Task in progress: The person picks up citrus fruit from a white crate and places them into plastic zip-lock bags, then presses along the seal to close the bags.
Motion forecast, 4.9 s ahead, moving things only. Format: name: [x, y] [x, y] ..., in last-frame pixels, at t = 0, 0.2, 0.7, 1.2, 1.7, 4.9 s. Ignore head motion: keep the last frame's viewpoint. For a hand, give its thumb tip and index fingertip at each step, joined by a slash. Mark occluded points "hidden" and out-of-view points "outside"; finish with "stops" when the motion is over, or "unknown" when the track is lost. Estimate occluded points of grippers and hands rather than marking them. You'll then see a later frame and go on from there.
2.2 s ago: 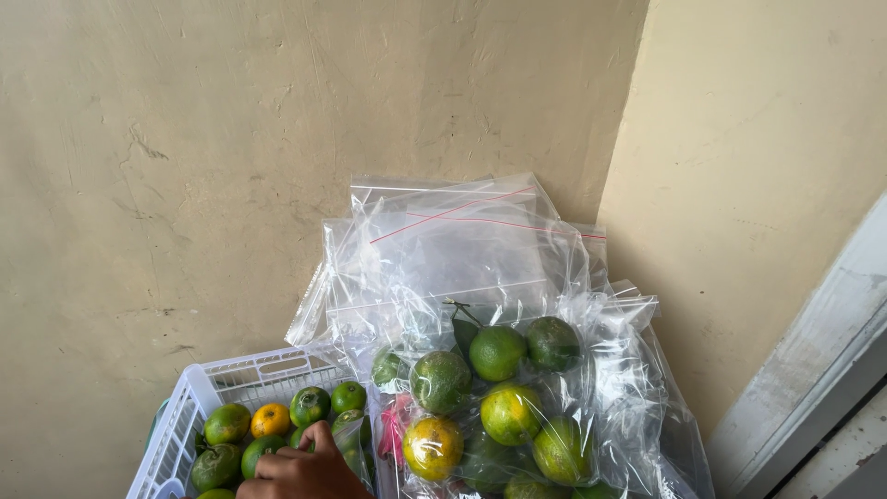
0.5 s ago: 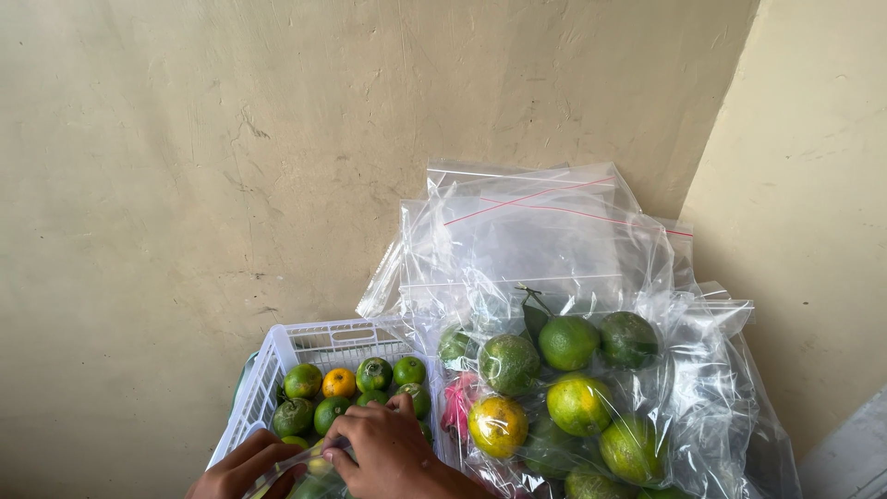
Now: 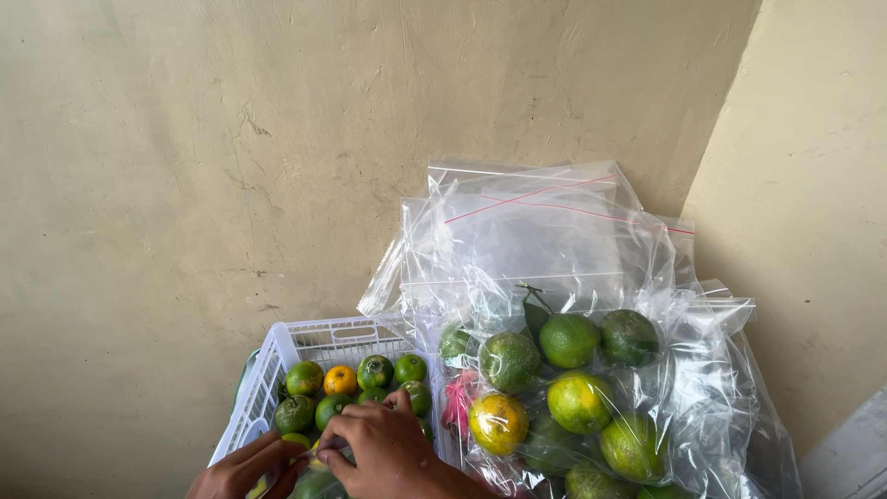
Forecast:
clear zip-lock bag with three citrus fruits: [305, 481] [307, 480] [319, 477] [308, 482] [309, 486] [353, 410]
left hand: [307, 465]/[309, 459] [301, 464]/[307, 457] [300, 472]/[309, 467] [304, 470]/[306, 466] [306, 473]/[308, 467] [257, 432]/[263, 425]
right hand: [321, 459]/[327, 448] [323, 458]/[328, 450] [334, 469]/[328, 459] [332, 466]/[326, 451] [331, 465]/[326, 460] [418, 333]/[401, 335]

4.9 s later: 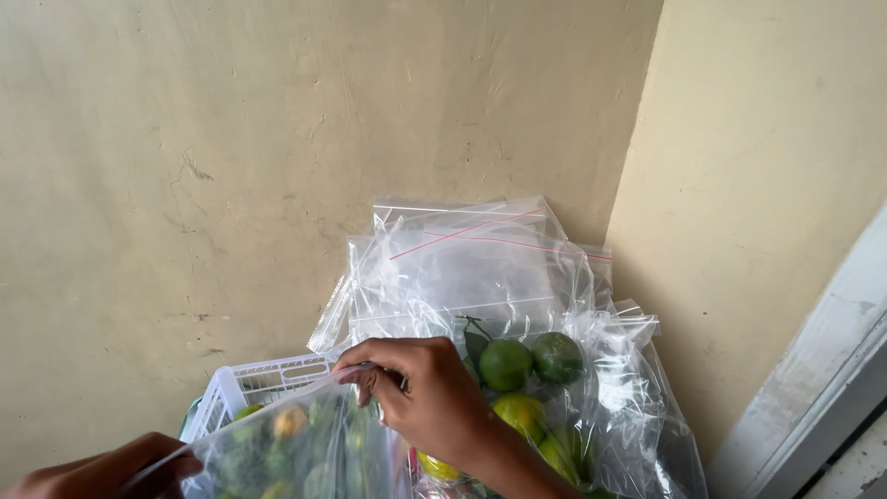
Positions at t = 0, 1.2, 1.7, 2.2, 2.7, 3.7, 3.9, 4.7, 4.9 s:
clear zip-lock bag with three citrus fruits: [291, 452] [478, 415] [589, 347] [627, 388] [616, 421] [652, 443] [623, 443] [477, 454] [465, 459]
left hand: [189, 486]/[196, 478] [499, 320]/[487, 327] [585, 196]/[600, 220] [697, 298]/[668, 299] [669, 318]/[670, 333] [640, 339]/[676, 353] [617, 338]/[638, 350] [455, 377]/[443, 385] [434, 377]/[418, 378]
right hand: [351, 371]/[335, 374] [523, 327]/[517, 327] [716, 226]/[696, 220] [737, 314]/[729, 312] [736, 351]/[720, 338] [698, 369]/[703, 361] [660, 357]/[668, 352] [483, 366]/[485, 368] [468, 351]/[472, 359]

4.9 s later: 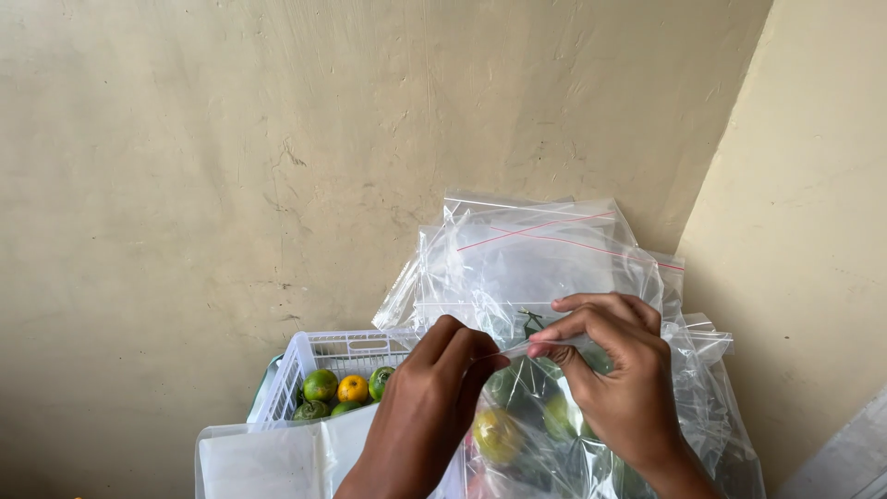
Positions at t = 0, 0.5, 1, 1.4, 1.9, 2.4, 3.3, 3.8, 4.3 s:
clear zip-lock bag with three citrus fruits: [527, 437] [538, 447] [534, 472] [546, 494] outside outside [549, 495] [562, 469] [524, 467]
left hand: [502, 360]/[488, 359] [473, 363]/[477, 366] [498, 360]/[495, 366] [502, 369]/[497, 370] [498, 383]/[500, 373] [491, 401]/[491, 401] [439, 413]/[477, 410] [416, 426]/[412, 418] [377, 398]/[349, 422]
right hand: [536, 341]/[540, 348] [517, 361]/[521, 336] [514, 365]/[523, 339] [517, 369]/[517, 364] [522, 373]/[522, 369] [523, 401]/[524, 388] [544, 371]/[543, 370] [611, 334]/[613, 335] [633, 333]/[635, 328]

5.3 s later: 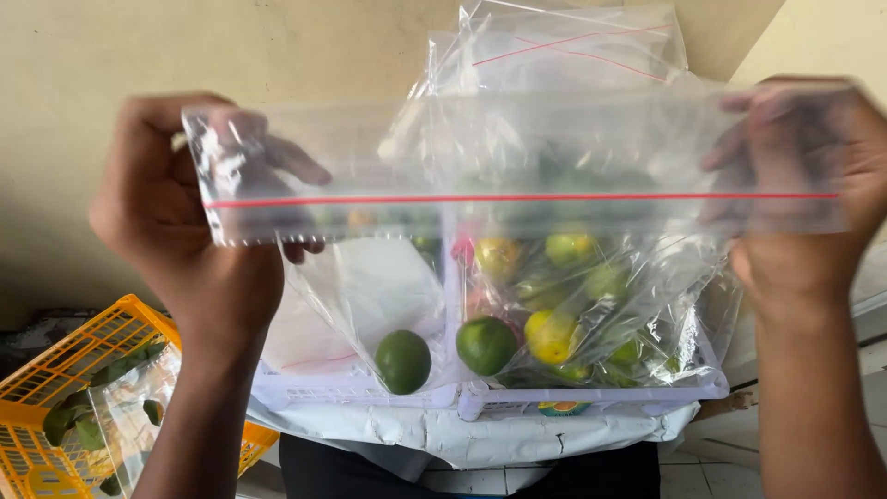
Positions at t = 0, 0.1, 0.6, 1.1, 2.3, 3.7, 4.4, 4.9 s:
clear zip-lock bag with three citrus fruits: [513, 256] [515, 238] [544, 267] [562, 269] [627, 236] [576, 82] [570, 85] [570, 85]
folded stack of empty zip-lock bags: [346, 298] [346, 298] [346, 298] [346, 298] [346, 298] [346, 298] [346, 298] [320, 294]
left hand: [246, 118]/[253, 138] [258, 98]/[259, 110] [422, 248]/[425, 227] [452, 256]/[455, 304] [507, 212]/[509, 232] [576, 99]/[562, 46] [364, 235]/[349, 208] [335, 274]/[318, 248]
right hand: [766, 92]/[754, 114] [777, 79]/[769, 99] [685, 139]/[659, 169] [664, 284]/[645, 274] [746, 188]/[755, 189] [586, 93]/[599, 41] [529, 186]/[537, 135] [364, 304]/[357, 270]

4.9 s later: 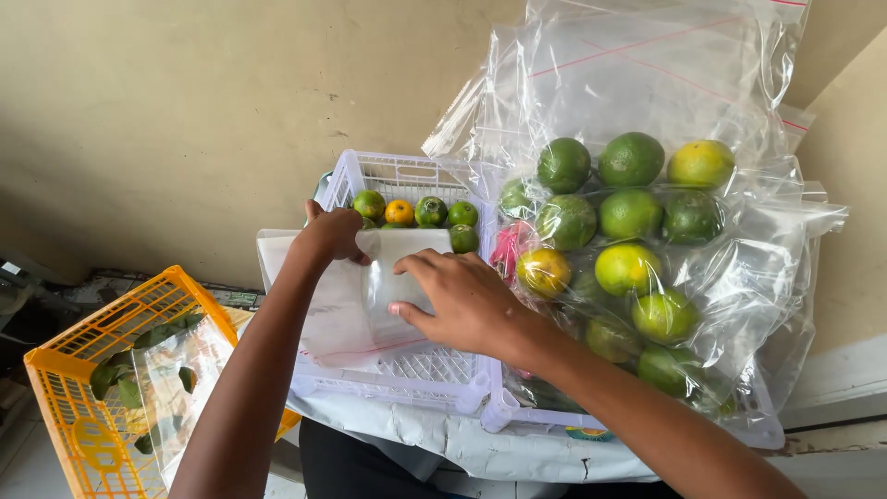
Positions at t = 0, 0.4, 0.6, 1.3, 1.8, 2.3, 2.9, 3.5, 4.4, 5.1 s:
folded stack of empty zip-lock bags: [360, 291] [382, 188] [393, 169] [396, 168] [398, 161] [398, 161] [398, 161] [398, 161] [397, 183] [398, 218]
left hand: [371, 265]/[356, 238] [376, 143]/[379, 120] [389, 130]/[386, 112] [373, 207]/[372, 170] [359, 210]/[348, 174] [357, 214]/[366, 192] [361, 199]/[367, 193] [366, 234]/[373, 184] [301, 156]/[314, 156] [329, 241]/[349, 234]
right hand: [402, 304]/[397, 268] [426, 253]/[432, 224] [431, 273]/[437, 237] [436, 306]/[431, 255] [433, 308]/[434, 266] [436, 309]/[435, 272] [437, 306]/[435, 272] [439, 308]/[436, 275] [420, 267]/[422, 232] [437, 322]/[424, 291]

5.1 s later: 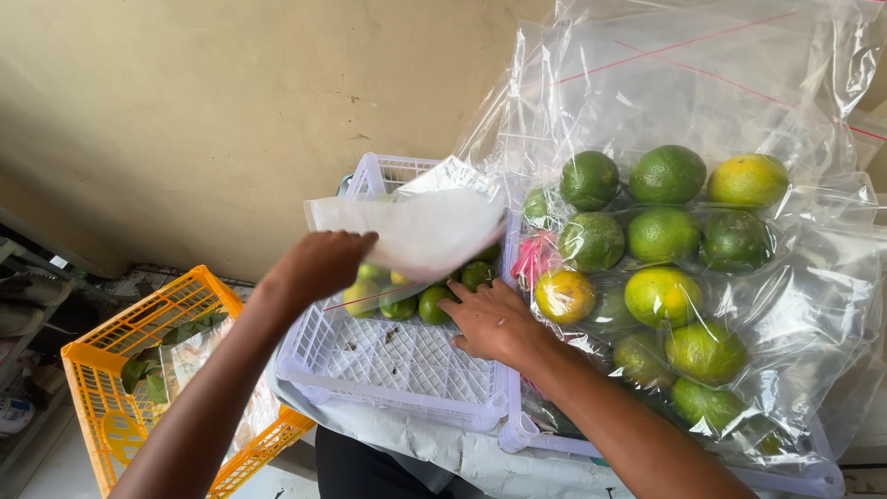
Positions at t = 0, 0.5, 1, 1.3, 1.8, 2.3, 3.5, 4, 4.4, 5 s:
folded stack of empty zip-lock bags: [416, 229] [424, 220] [401, 205] [381, 199] [390, 178] [401, 164] [427, 319] [445, 332] [443, 333] [406, 209]
single empty clear zip-lock bag: [388, 284] [389, 284] [403, 292] [369, 286] [384, 365] [409, 418] [650, 218] [656, 215] [658, 213] [646, 220]
left hand: [346, 251]/[366, 244] [332, 222]/[353, 227] [294, 200]/[321, 182] [293, 188]/[316, 173] [304, 156]/[324, 138] [315, 122]/[326, 118] [380, 329]/[386, 332] [424, 328]/[429, 353] [427, 340]/[424, 352] [358, 162]/[383, 150]
right hand: [454, 338]/[441, 304] [442, 340]/[435, 313] [439, 321]/[436, 298] [426, 315]/[420, 306] [403, 446]/[423, 459] [481, 401]/[465, 411] [783, 151]/[765, 150] [769, 151]/[759, 151] [768, 152]/[755, 152] [757, 152]/[745, 149]

